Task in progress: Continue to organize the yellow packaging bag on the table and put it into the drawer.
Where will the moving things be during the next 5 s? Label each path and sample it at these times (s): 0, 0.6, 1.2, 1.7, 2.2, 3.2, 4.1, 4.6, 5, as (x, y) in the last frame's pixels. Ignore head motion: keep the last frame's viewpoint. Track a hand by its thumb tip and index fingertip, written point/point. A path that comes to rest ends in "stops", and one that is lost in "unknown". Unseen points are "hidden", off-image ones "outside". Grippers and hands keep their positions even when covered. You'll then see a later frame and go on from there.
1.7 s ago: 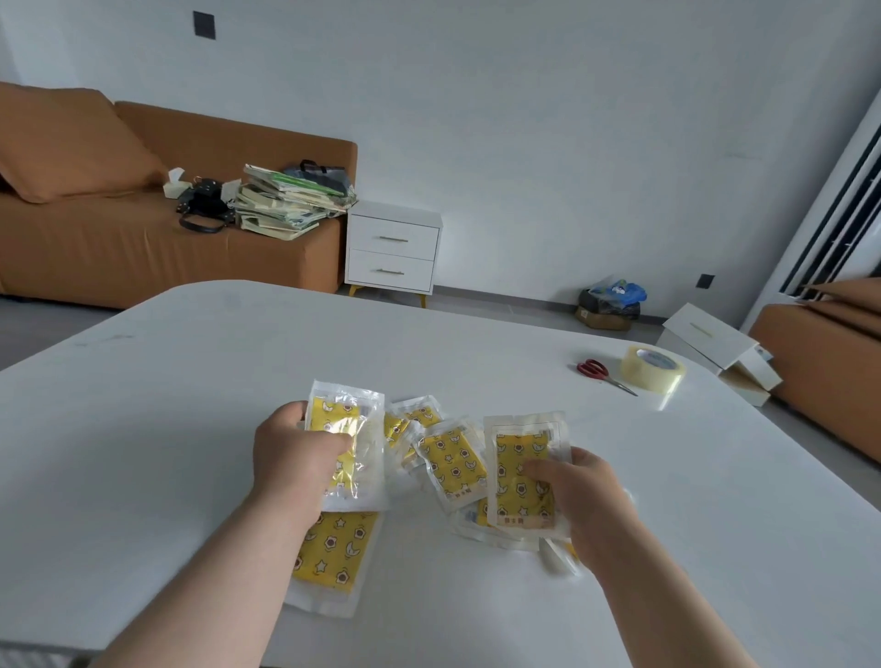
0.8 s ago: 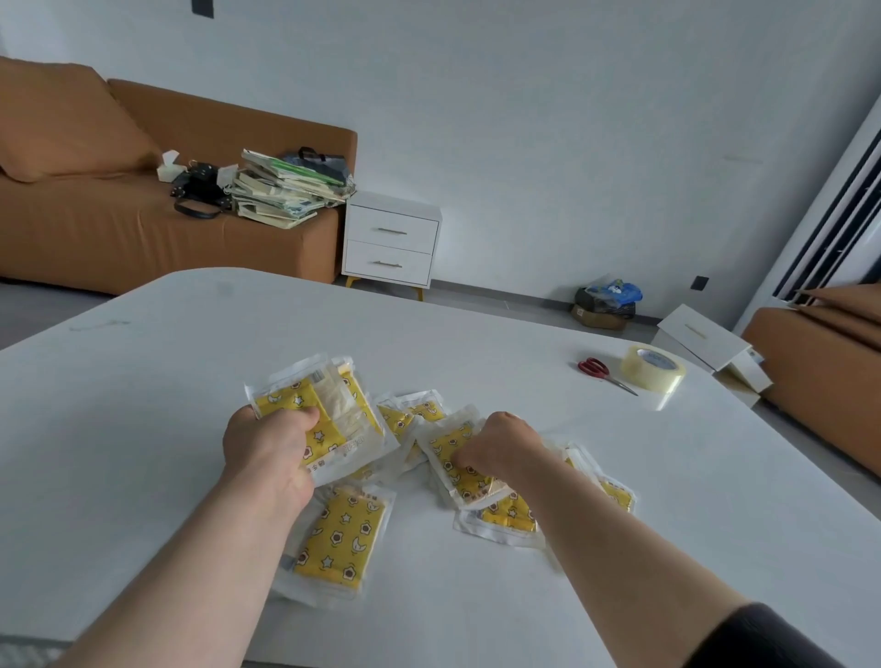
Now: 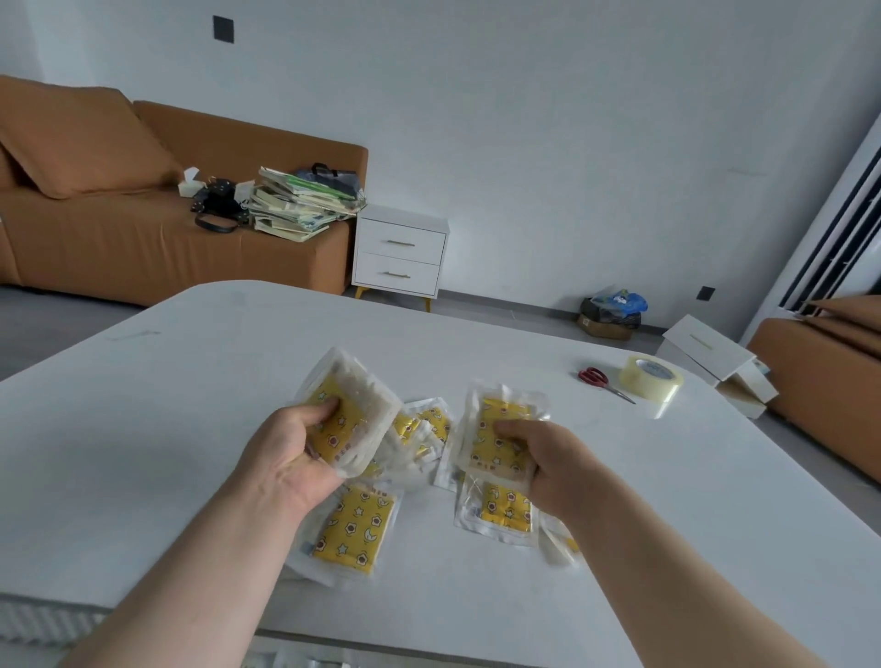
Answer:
yellow patterned packet bunch: (347, 413) (251, 585) outside outside outside outside outside outside outside
yellow patterned packet bunch: (501, 438) (567, 606) outside outside outside outside outside outside outside
left hand: (348, 402)/(362, 397) (232, 552)/(276, 529) (234, 666)/(254, 637) outside outside outside outside outside outside
right hand: (486, 435)/(488, 432) (556, 621)/(543, 581) outside outside outside outside outside outside outside

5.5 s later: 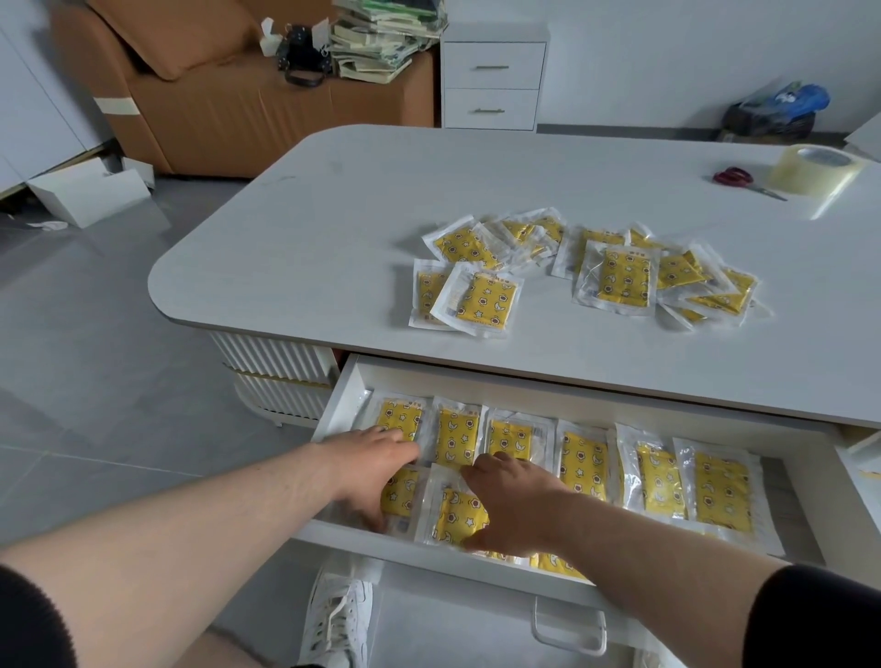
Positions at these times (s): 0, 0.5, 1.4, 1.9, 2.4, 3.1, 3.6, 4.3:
yellow patterned packet bunch: (394, 494) (391, 494) (396, 492) (393, 497) (372, 493) hidden hidden hidden
yellow patterned packet bunch: (463, 512) (466, 515) (465, 515) (465, 516) (476, 524) hidden hidden hidden
yellow patterned packet bunch: (485, 302) (485, 302) (485, 302) (485, 302) (485, 302) (485, 302) (478, 298) (464, 264)
left hand: (387, 532)/(414, 464) (377, 531)/(421, 452) (397, 536)/(427, 451) (386, 537)/(421, 458) (459, 447)/(456, 412) (493, 284)/(435, 279) (470, 294)/(449, 282) (460, 264)/(442, 247)
right hand: (461, 543)/(465, 473) (463, 525)/(456, 438) (467, 547)/(455, 461) (472, 547)/(458, 463) (515, 453)/(509, 441) (638, 270)/(633, 258) (661, 256)/(654, 244) (619, 290)/(628, 259)

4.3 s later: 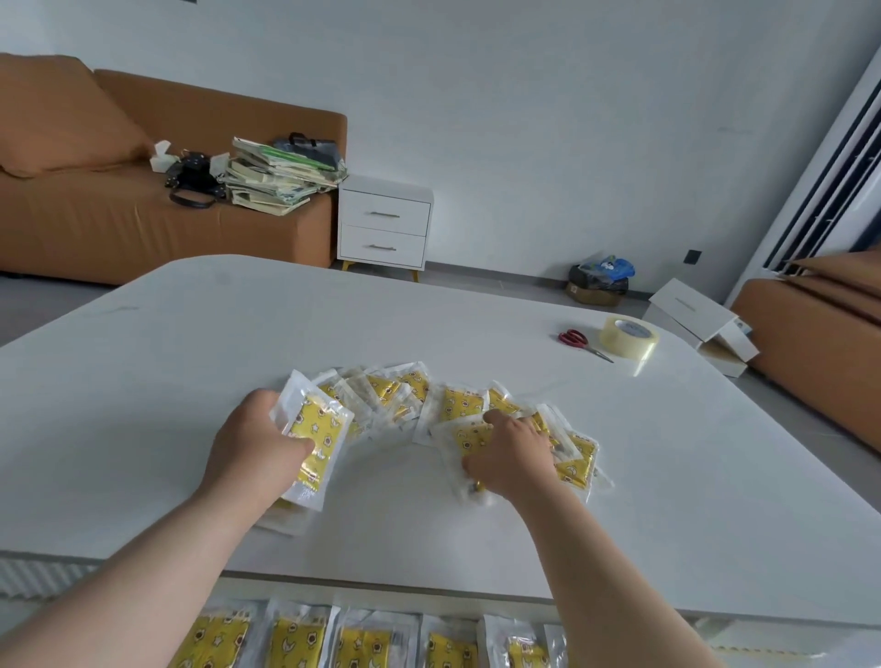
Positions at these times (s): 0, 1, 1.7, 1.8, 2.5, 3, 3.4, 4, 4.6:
yellow patterned packet bunch: (311, 438) (261, 451) (304, 474) (301, 472) (280, 463) (279, 464) (277, 462) (279, 451) (406, 611)
yellow patterned packet bunch: (472, 449) (534, 419) (601, 408) (602, 407) (538, 418) (522, 437) (517, 434) (554, 376) (662, 652)
left hand: (307, 438)/(286, 419) (254, 453)/(229, 435) (282, 472)/(260, 459) (287, 475)/(266, 465) (277, 481)/(268, 466) (279, 479)/(269, 466) (279, 479)/(269, 467) (282, 461)/(275, 451) (399, 639)/(406, 604)
right hand: (479, 460)/(487, 423) (527, 434)/(533, 408) (588, 420)/(597, 399) (590, 419)/(599, 399) (543, 423)/(539, 400) (528, 441)/(517, 419) (523, 437)/(508, 406) (569, 383)/(575, 373) (660, 657)/(650, 630)

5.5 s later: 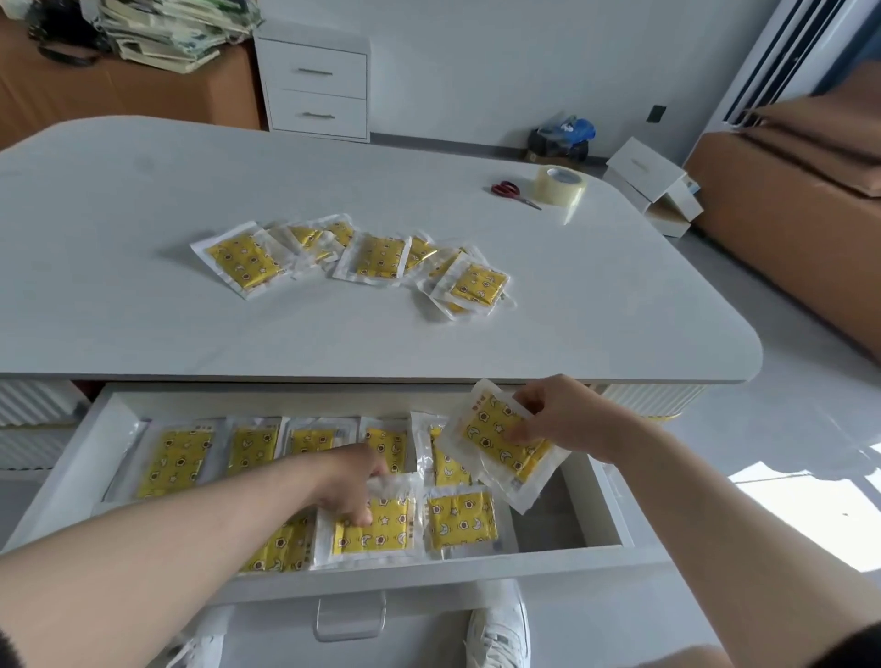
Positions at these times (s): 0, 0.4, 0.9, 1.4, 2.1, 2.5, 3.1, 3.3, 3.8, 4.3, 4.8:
yellow patterned packet bunch: (374, 525) (368, 537) (367, 536) (363, 537) (368, 536) (367, 536) (363, 534) (364, 535) (369, 534) (368, 535) (352, 489)
yellow patterned packet bunch: (504, 441) (504, 447) (502, 461) (481, 507) (467, 515) (467, 519) (468, 518) (467, 518) (463, 520) (464, 518) (453, 482)
left hand: (371, 519)/(386, 474) (379, 513)/(382, 490) (370, 511)/(380, 488) (367, 509)/(374, 497) (374, 544)/(394, 469) (371, 545)/(394, 472) (332, 472)/(354, 477) (334, 471)/(356, 478) (352, 564)/(398, 471) (364, 541)/(387, 459) (319, 308)/(305, 325)
right hand: (503, 438)/(501, 423) (504, 447)/(500, 431) (502, 459)/(496, 447) (478, 503)/(470, 489) (456, 526)/(437, 473) (456, 539)/(434, 478) (515, 485)/(492, 493) (510, 489)/(496, 487) (462, 553)/(418, 472) (433, 517)/(423, 453) (434, 331)/(435, 324)

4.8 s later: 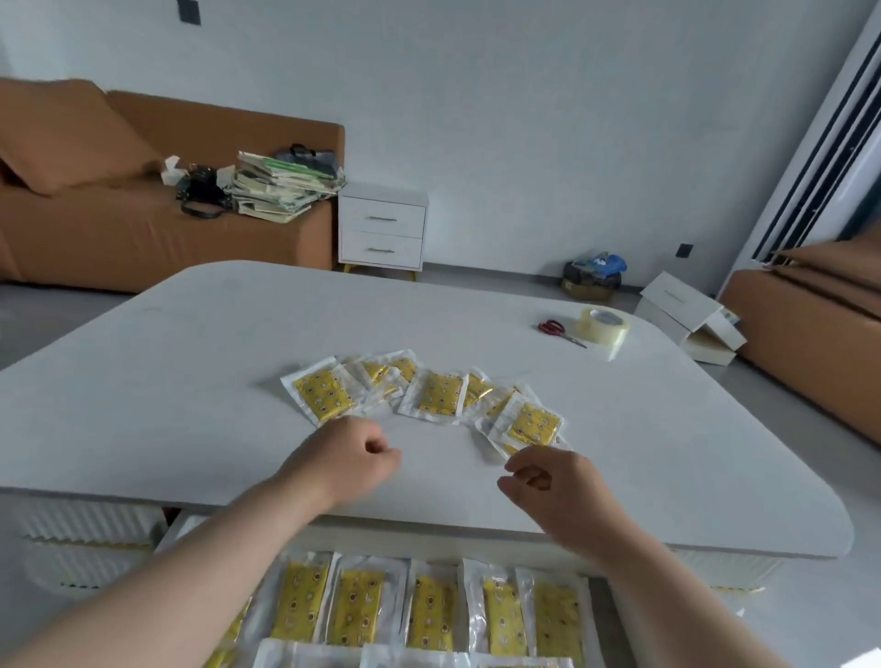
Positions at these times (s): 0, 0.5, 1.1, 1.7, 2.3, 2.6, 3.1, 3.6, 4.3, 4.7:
yellow patterned packet bunch: (324, 393) (335, 393) (321, 379) (332, 375) (335, 377) (319, 372) (315, 360) (285, 351) (294, 337) (284, 368)
yellow patterned packet bunch: (533, 426) (529, 426) (545, 409) (524, 381) (525, 392) (507, 388) (465, 391) (444, 391) (453, 367) (476, 386)
left hand: (395, 452)/(380, 467) (355, 385)/(305, 384) (324, 374)/(310, 377) (342, 378)/(324, 383) (350, 381)/(312, 371) (333, 382)/(316, 365) (326, 361)/(306, 347) (299, 348)/(280, 338) (290, 349)/(300, 332) (281, 389)/(290, 358)
right hand: (500, 482)/(502, 475) (543, 411)/(561, 436) (541, 406)/(559, 403) (520, 377)/(524, 372) (523, 388)/(528, 381) (506, 386)/(509, 379) (471, 393)/(469, 393) (433, 392)/(462, 383) (453, 375)/(452, 362) (469, 411)/(464, 376)

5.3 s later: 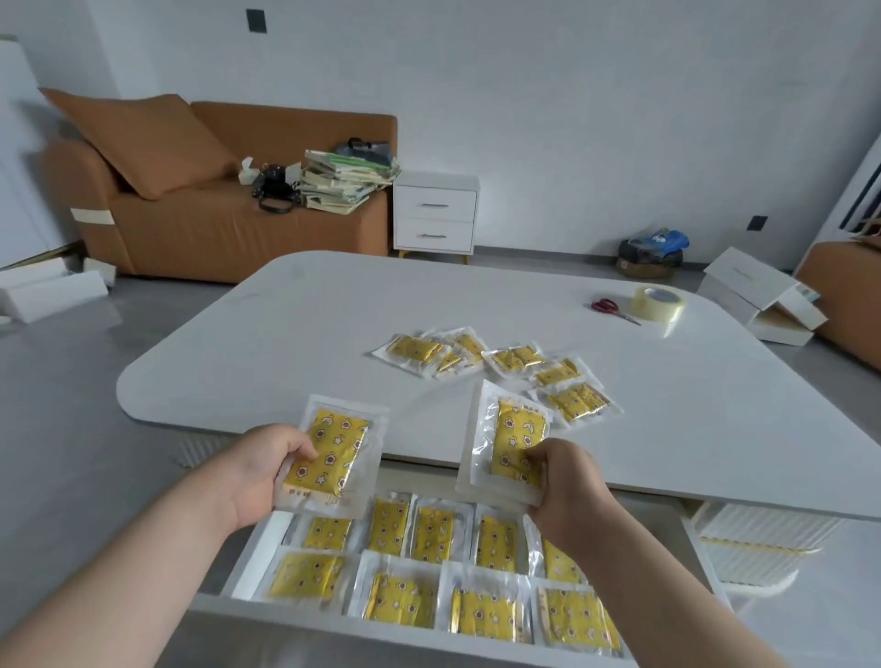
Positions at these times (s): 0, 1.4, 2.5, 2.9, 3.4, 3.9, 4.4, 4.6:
yellow patterned packet bunch: (330, 455) (329, 516) (330, 519) (324, 516) stops
yellow patterned packet bunch: (513, 443) (422, 520) (406, 520) (388, 520) (387, 524) (386, 524) (378, 524) (379, 523)
left hand: (312, 461)/(332, 454) (302, 504)/(301, 487) (321, 548)/(344, 500) (321, 545)/(343, 498) (317, 542)/(336, 505) (310, 550)/(337, 494) (312, 554)/(336, 479) (314, 552)/(331, 477)
right hand: (520, 459)/(513, 452) (438, 531)/(430, 521) (418, 537)/(417, 530) (399, 530)/(400, 521) (379, 549)/(375, 503) (388, 520)/(394, 493) (365, 564)/(363, 506) (366, 556)/(367, 499)

